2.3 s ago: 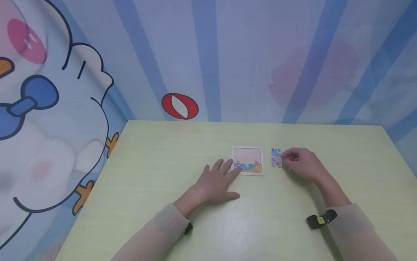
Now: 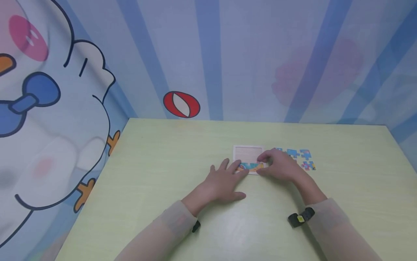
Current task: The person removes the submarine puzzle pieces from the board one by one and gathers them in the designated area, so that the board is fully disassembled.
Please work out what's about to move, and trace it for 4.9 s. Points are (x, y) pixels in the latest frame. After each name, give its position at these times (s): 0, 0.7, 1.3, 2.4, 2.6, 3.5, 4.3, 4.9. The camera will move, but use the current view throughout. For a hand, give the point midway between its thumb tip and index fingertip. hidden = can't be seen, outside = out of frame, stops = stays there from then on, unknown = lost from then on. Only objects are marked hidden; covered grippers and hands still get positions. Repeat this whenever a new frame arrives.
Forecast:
orange corner puzzle piece: (259, 166) (259, 167) (278, 168) (312, 178) (313, 178) hidden (313, 178) (313, 178)
right hand: (253, 163) (256, 159) (274, 160) (303, 169) (304, 169) (288, 165) (254, 162) (249, 164)

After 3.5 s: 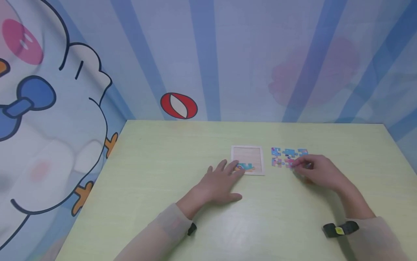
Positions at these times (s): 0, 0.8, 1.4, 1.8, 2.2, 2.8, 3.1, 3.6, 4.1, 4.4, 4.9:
blue edge puzzle piece with orange strip: (248, 167) (248, 167) (248, 167) (247, 167) (247, 167) (253, 167) (268, 168) (286, 172) (291, 174) stops
right hand: (286, 165) (253, 163) (247, 165) (248, 164) (248, 162) (254, 162) (267, 163) (284, 167) (288, 170) stops

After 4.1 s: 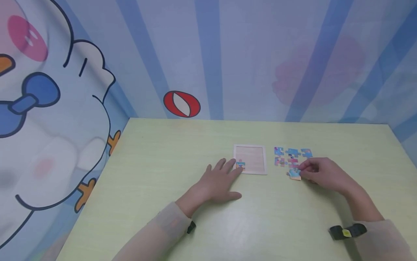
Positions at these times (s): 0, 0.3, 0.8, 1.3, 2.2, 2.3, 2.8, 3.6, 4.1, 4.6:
blue and orange corner puzzle piece: (240, 165) (240, 165) (240, 165) (240, 165) (240, 165) (240, 165) (240, 165) (241, 165) (241, 165) (252, 165)
right hand: (291, 169) (291, 169) (292, 169) (288, 167) (257, 159) (253, 159) (238, 161) (238, 162) (239, 158) (250, 157)

